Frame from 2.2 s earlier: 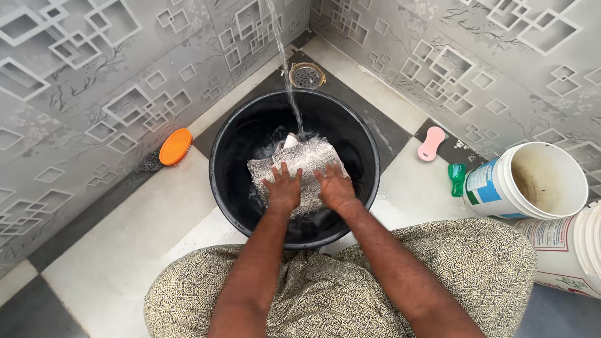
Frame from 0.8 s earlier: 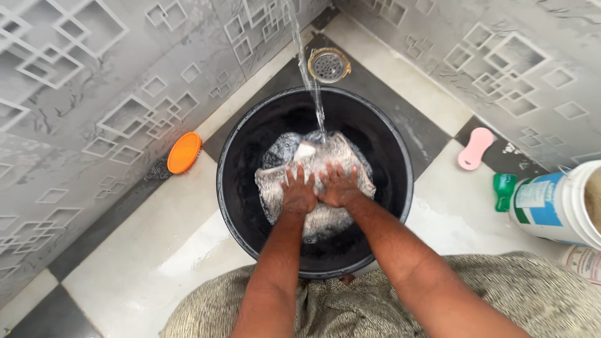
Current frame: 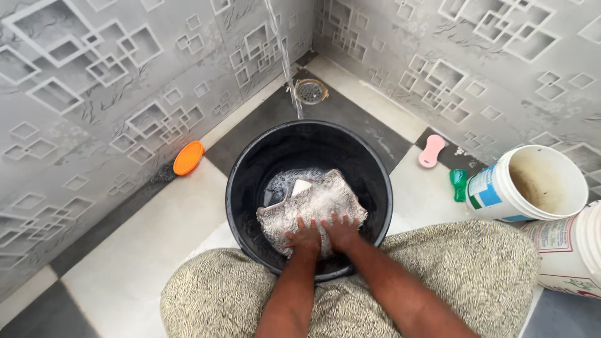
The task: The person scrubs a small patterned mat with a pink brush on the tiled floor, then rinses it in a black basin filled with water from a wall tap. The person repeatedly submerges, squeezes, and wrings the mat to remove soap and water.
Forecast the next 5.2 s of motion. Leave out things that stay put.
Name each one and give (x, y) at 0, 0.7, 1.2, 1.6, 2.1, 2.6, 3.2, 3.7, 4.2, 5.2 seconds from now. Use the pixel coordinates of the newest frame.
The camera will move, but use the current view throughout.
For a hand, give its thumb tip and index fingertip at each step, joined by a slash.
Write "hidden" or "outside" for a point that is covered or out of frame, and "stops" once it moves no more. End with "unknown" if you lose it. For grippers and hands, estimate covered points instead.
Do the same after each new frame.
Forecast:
shaggy grey patterned mat: (313, 210) (312, 185) (311, 180) (312, 179) (312, 180) (311, 179) (317, 188) (312, 175) (308, 175) (306, 178)
left hand: (320, 252)/(312, 218) (317, 231)/(310, 193) (309, 215)/(312, 184) (307, 214)/(312, 186) (308, 207)/(312, 186) (304, 207)/(312, 195) (300, 176)/(300, 162) (299, 189)/(307, 170) (311, 169)/(307, 150) (305, 175)/(305, 162)
right hand: (333, 244)/(321, 217) (323, 229)/(318, 195) (321, 221)/(319, 187) (324, 224)/(319, 188) (328, 208)/(319, 188) (328, 203)/(319, 194) (325, 175)/(326, 164) (327, 196)/(318, 174) (316, 175)/(321, 153) (308, 174)/(312, 163)

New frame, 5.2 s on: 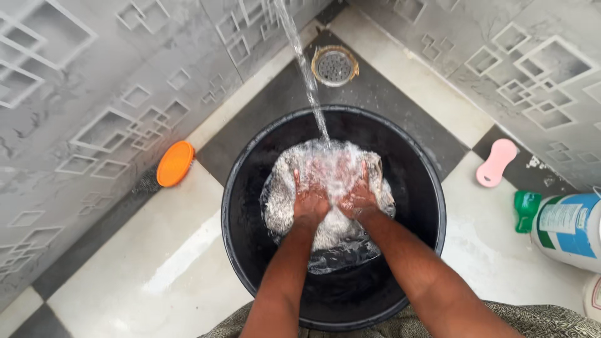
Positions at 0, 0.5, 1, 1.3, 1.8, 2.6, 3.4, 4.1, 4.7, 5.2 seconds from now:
shaggy grey patterned mat: (327, 195) (328, 189) (325, 196) (325, 196) (325, 196) (325, 196) (332, 197) (338, 217) (341, 217) (350, 243)
left hand: (326, 191)/(326, 173) (326, 200)/(323, 190) (315, 87)/(315, 84) outside outside (301, 166)/(305, 168) (329, 249)/(285, 226) (332, 284)/(320, 278) (316, 258)/(313, 254) (342, 266)/(332, 237)
right hand: (330, 192)/(334, 175) (334, 201)/(333, 186) (318, 125)/(315, 128) (307, 5)/(300, 8) outside (326, 143)/(322, 154) (346, 258)/(342, 228) (357, 287)/(346, 250) (346, 263)/(352, 259) (369, 228)/(375, 220)

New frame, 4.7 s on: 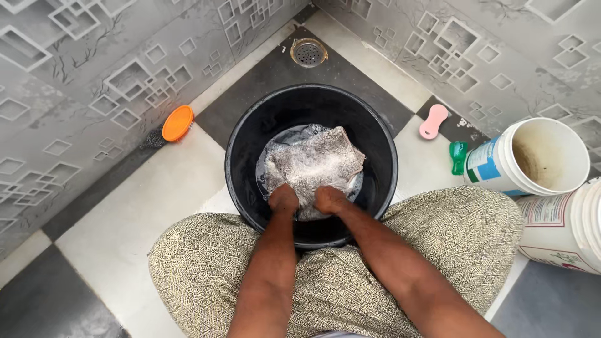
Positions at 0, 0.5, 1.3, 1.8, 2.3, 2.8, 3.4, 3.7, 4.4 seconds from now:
shaggy grey patterned mat: (313, 167) (315, 159) (331, 122) (330, 109) (327, 134) (319, 157) (334, 131) (335, 119) (321, 109)
left hand: (291, 198)/(288, 197) (307, 165)/(299, 147) (287, 130)/(286, 125) (277, 94)/(275, 86) (294, 113)/(293, 106) (327, 139)/(323, 129) (314, 170)/(302, 146) (299, 141)/(296, 132) (291, 104)/(282, 92)
right hand: (316, 201)/(321, 199) (326, 130)/(331, 127) (365, 90)/(368, 91) (382, 90)/(388, 92) (368, 114)/(373, 116) (326, 141)/(324, 126) (356, 104)/(353, 94) (375, 93)/(376, 76) (344, 119)/(350, 108)

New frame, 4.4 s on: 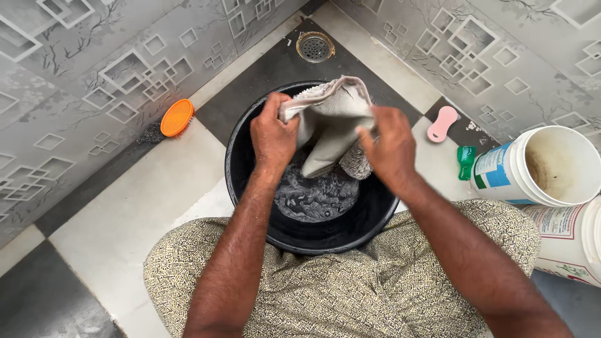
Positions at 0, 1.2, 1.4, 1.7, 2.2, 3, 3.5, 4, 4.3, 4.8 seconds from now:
shaggy grey patterned mat: (331, 120) (353, 131) (359, 131) (350, 130) (357, 87) (313, 168) (313, 161) stops
left hand: (299, 115)/(290, 103) (321, 163)/(312, 145) (306, 145)/(300, 144) (257, 108)/(253, 114) (263, 38)/(249, 56) (282, 179)/(278, 177) (307, 180)/(301, 149) (301, 154)/(298, 134) (300, 150)/(295, 131) (303, 152)/(294, 136)
right hand: (357, 133)/(363, 122) (382, 103)/(374, 96) (398, 90)/(397, 83) (404, 81)/(416, 82) (464, 41)/(479, 41) (340, 165)/(341, 153) (330, 180)/(329, 150) (319, 163)/(320, 137) (314, 160)/(311, 132) (304, 153)/(310, 137)

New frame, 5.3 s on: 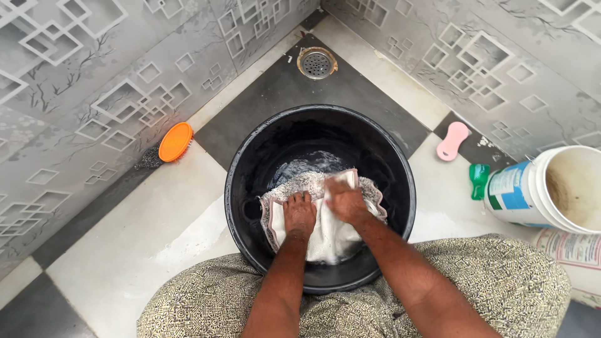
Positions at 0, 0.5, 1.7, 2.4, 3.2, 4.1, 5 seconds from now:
shaggy grey patterned mat: (322, 214) (321, 211) (312, 193) (316, 200) (318, 197) (313, 205) (321, 224)
left hand: (314, 204)/(305, 192) (317, 203)/(314, 179) (302, 193)/(282, 175) (302, 204)/(295, 186) (312, 208)/(291, 189) (303, 234)/(301, 228) (320, 218)/(323, 204)
right hand: (328, 202)/(329, 178) (331, 196)/(334, 171) (317, 191)/(316, 172) (320, 201)/(320, 177) (326, 198)/(340, 168) (342, 215)/(340, 205) (326, 218)/(329, 209)

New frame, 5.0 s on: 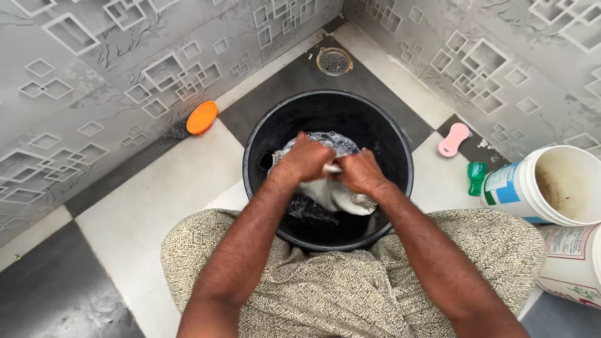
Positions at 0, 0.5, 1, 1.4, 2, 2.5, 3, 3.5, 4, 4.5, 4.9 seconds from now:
shaggy grey patterned mat: (327, 183) (338, 151) (361, 139) (353, 141) (332, 172) (330, 171) (317, 155) (325, 165) (307, 148) (311, 152) (316, 150)
left hand: (326, 177)/(330, 166) (334, 144)/(316, 101) (308, 163)/(304, 151) (300, 124)/(301, 117) (311, 150)/(312, 130) (311, 137)/(316, 125) (296, 116)/(294, 106) (314, 134)/(314, 138) (297, 127)/(317, 136) (295, 123)/(310, 126) (292, 118)/(304, 123)
right hand: (332, 178)/(335, 171) (357, 143)/(362, 137) (405, 111)/(412, 99) (399, 112)/(408, 101) (355, 176)/(355, 173) (319, 185)/(334, 154) (334, 163)/(337, 160) (322, 149)/(322, 137) (319, 162)/(327, 128) (324, 159)/(336, 133) (339, 145)/(341, 134)

